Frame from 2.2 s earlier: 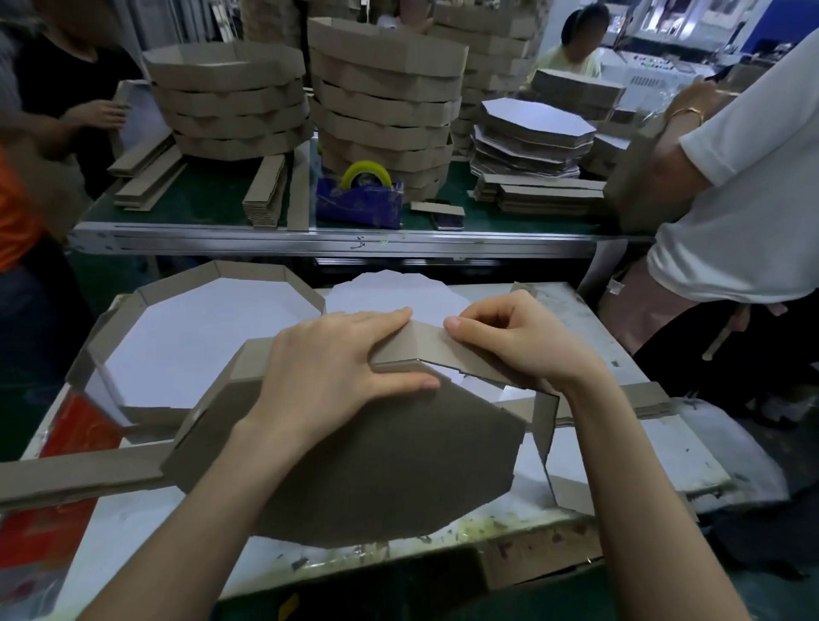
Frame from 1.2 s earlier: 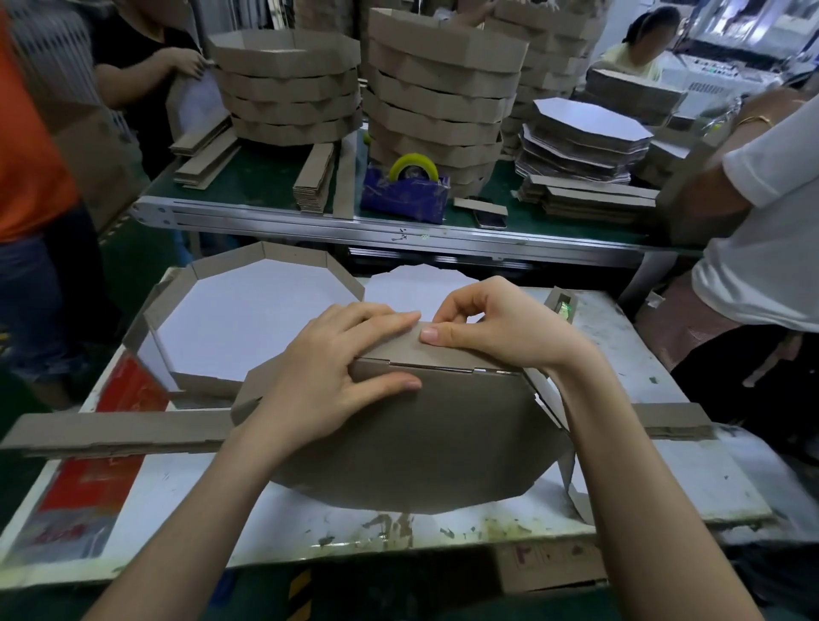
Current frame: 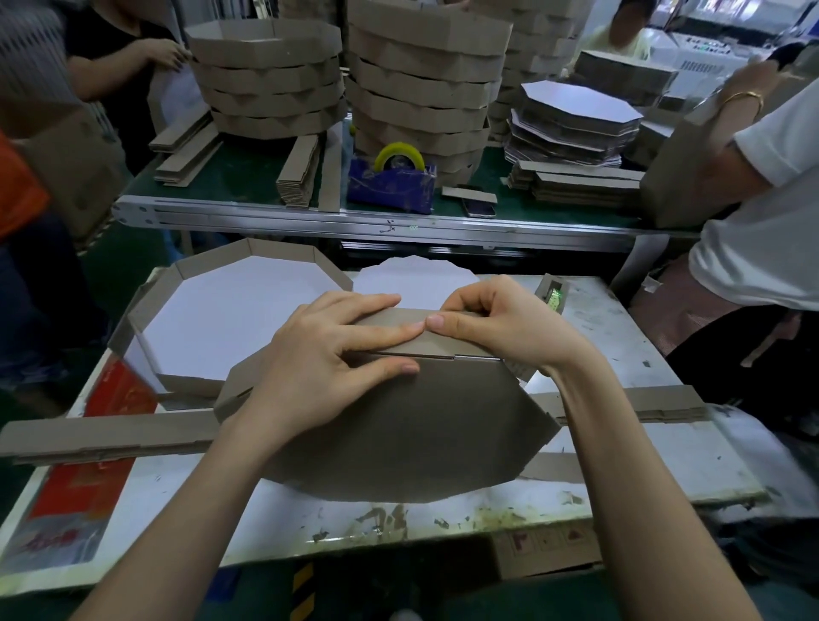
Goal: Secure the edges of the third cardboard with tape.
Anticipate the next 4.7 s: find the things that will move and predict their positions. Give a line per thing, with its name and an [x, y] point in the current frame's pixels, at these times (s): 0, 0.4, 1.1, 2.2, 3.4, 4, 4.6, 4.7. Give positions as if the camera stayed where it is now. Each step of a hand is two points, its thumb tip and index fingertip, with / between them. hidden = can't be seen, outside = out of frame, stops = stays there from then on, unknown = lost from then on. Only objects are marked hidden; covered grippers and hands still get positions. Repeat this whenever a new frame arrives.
polygonal cardboard tray with side strip: [390, 410] [390, 410] [396, 404] [427, 390] [422, 390] [397, 402] [368, 412] [367, 414]
piece of clear tape: hidden hidden hidden hidden [574, 366] [470, 279] [412, 315] [415, 322]
left hand: [415, 359]/[419, 314] [411, 362]/[417, 321] [418, 335]/[431, 308] [420, 328]/[428, 306] [421, 329]/[432, 304] [402, 337]/[418, 308] [404, 342]/[398, 265] [404, 346]/[409, 270]
right hand: [425, 315]/[443, 339] [424, 319]/[444, 340] [488, 271]/[477, 281] [520, 336]/[546, 337] [573, 375]/[574, 382] [485, 261]/[493, 233] [457, 321]/[428, 318] [459, 333]/[429, 330]

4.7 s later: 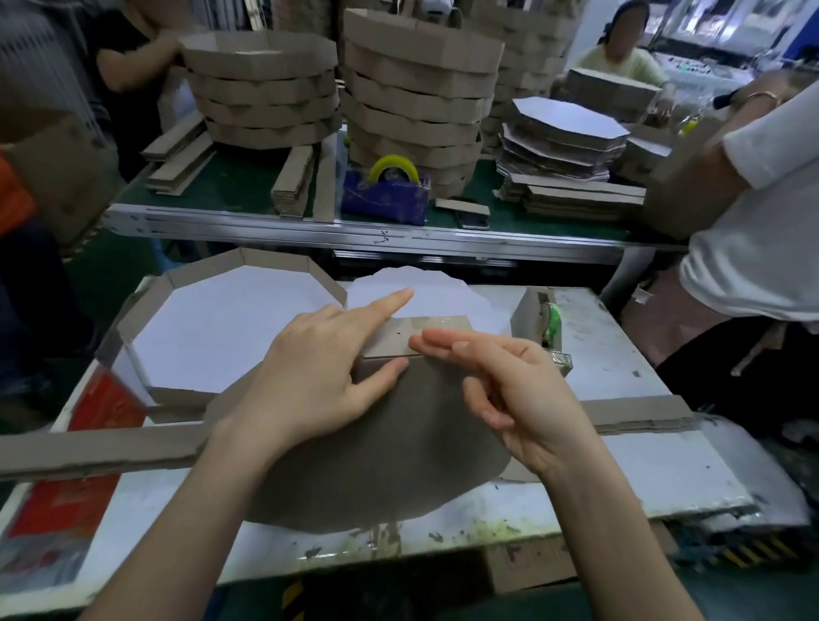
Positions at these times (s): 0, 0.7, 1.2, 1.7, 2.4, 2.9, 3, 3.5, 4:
polygonal cardboard tray with side strip: [365, 429] [365, 436] [364, 438] [370, 434] [381, 432] [387, 432] [386, 431] [397, 419] [414, 415]
piece of clear tape: [413, 337] [419, 365] [416, 368] [422, 371] [422, 371] hidden hidden hidden hidden
left hand: [402, 361]/[407, 285] [397, 357]/[421, 326] [404, 360]/[429, 336] [402, 356]/[423, 331] [402, 358]/[429, 331] [436, 360]/[429, 331] [433, 367]/[421, 324] [477, 355]/[459, 310] [469, 353]/[452, 310]
right hand: [457, 348]/[427, 344] [448, 389]/[412, 381] [453, 396]/[437, 410] [455, 344]/[455, 308] [446, 369]/[435, 326] [446, 367]/[434, 324] [445, 369]/[435, 315] [536, 307]/[523, 297] [547, 358]/[550, 359]

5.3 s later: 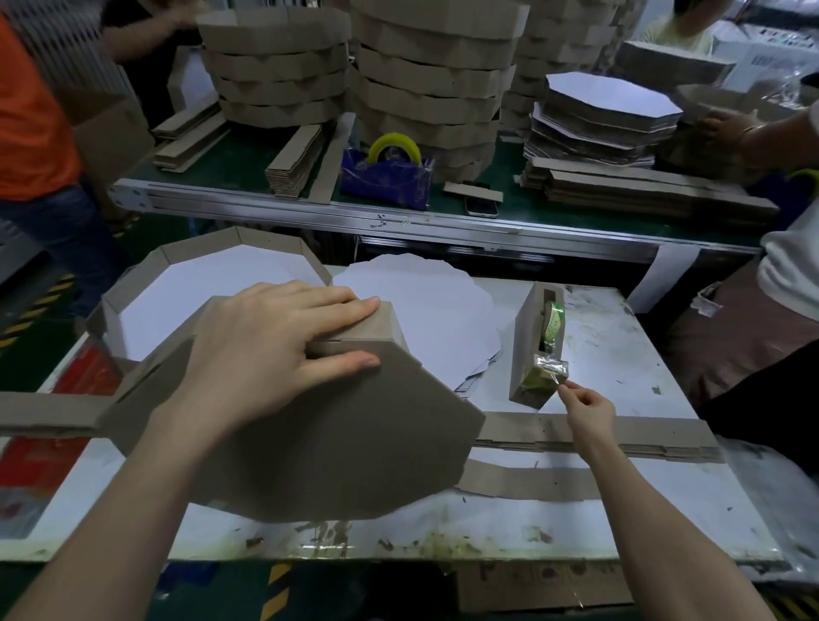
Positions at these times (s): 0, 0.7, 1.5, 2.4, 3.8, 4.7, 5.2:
polygonal cardboard tray with side strip: [301, 412] [297, 420] [349, 417] [349, 418] [330, 425] [314, 435] [326, 428]
piece of clear tape: [559, 378] hidden hidden hidden [401, 329] [392, 370] [397, 389]
left hand: [377, 350]/[376, 298] [431, 366]/[418, 287] [335, 364]/[329, 282] [348, 363]/[370, 321] [377, 350]/[366, 291] [381, 354]/[430, 314] [419, 349]/[430, 322]
right hand: [559, 392]/[560, 404] [405, 323]/[396, 293] [404, 310]/[398, 257] [397, 313]/[381, 270] [417, 320]/[415, 290] [394, 365]/[447, 305] [401, 382]/[451, 294]

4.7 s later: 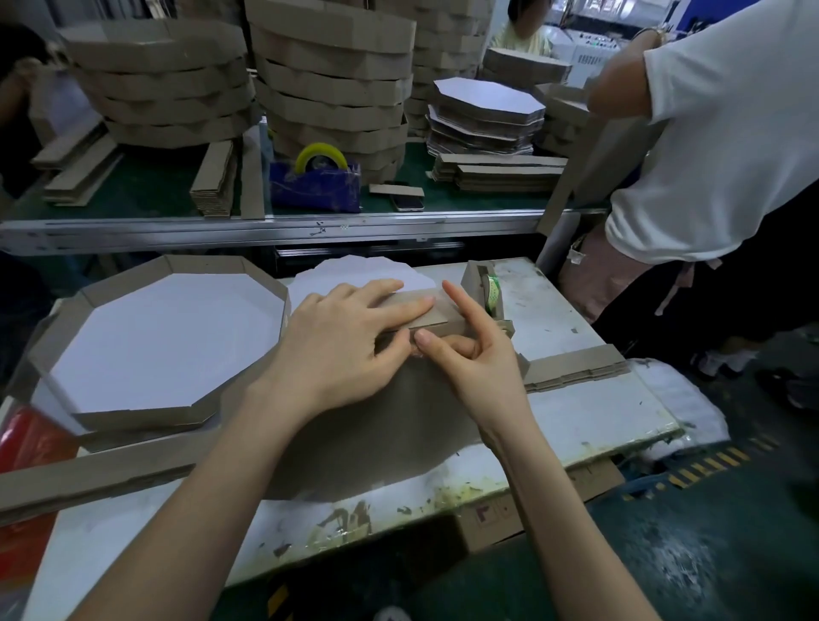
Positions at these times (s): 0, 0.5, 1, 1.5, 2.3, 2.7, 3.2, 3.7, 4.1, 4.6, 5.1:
polygonal cardboard tray with side strip: [365, 403] [370, 397] [384, 390] [378, 396] [337, 405] [320, 403] [340, 396] [374, 383] [404, 367] stops
left hand: [409, 323]/[433, 287] [438, 312]/[432, 294] [424, 346]/[414, 281] [467, 349]/[437, 270] [346, 357]/[332, 293] [320, 354]/[313, 301] [356, 338]/[363, 317] [401, 321]/[401, 298] [428, 312]/[423, 288] [439, 309]/[433, 293] [432, 312]/[426, 295]
right hand: [416, 332]/[446, 277] [421, 346]/[445, 268] [495, 278]/[485, 257] [444, 288]/[428, 326] [369, 317]/[372, 326] [358, 312]/[359, 323] [376, 290]/[406, 324] [493, 323]/[500, 324] [491, 325]/[496, 328] [509, 319]/[502, 323] [504, 347]/[514, 356]

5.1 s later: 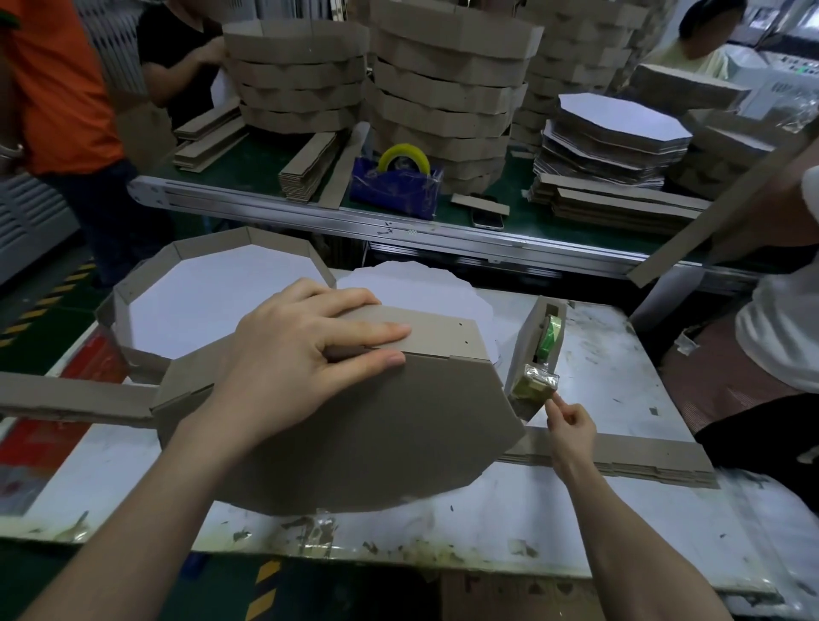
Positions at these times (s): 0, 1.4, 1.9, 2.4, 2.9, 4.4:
polygonal cardboard tray with side strip: [346, 410] [233, 444] [235, 456] [236, 447] [236, 450] [251, 437]
piece of clear tape: [549, 394] [320, 347] [325, 342] [315, 331] [324, 338] [313, 373]
left hand: [398, 348]/[409, 325] [294, 334]/[309, 339] [287, 343]/[308, 343] [281, 329]/[295, 327] [289, 334]/[303, 303] [285, 356]/[330, 314]
right hand: [545, 405]/[552, 420] [340, 351]/[333, 354] [372, 314]/[343, 333] [348, 341]/[335, 307] [347, 336]/[349, 359] [322, 380]/[314, 382]

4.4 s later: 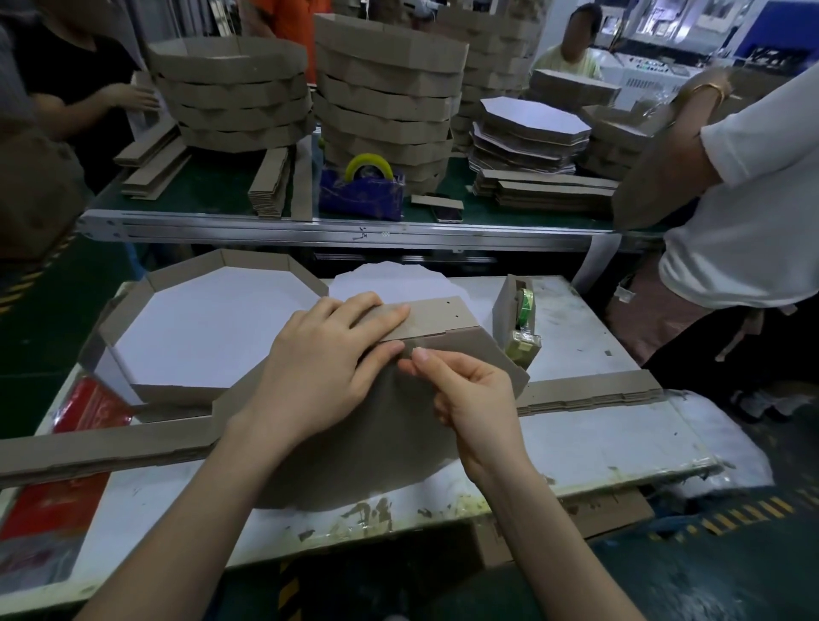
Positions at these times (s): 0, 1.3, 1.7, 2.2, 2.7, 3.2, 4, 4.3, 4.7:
polygonal cardboard tray with side strip: [369, 410] [372, 403] [373, 409] [415, 397] [387, 405] [384, 400] [393, 392] [424, 382] [441, 379]
left hand: [395, 335]/[402, 301] [409, 373]/[390, 287] [488, 354]/[472, 264] [417, 357]/[406, 271] [389, 359]/[380, 310] [383, 350]/[379, 297] [419, 332]/[427, 305] [448, 317]/[454, 295] [448, 315]/[451, 291]
right hand: [418, 352]/[407, 356] [478, 298]/[464, 288] [462, 314]/[455, 341] [458, 299]/[450, 307] [410, 309]/[406, 322] [416, 308]/[419, 330] [517, 301]/[508, 299] [524, 339]/[527, 341] [516, 340]/[523, 343]

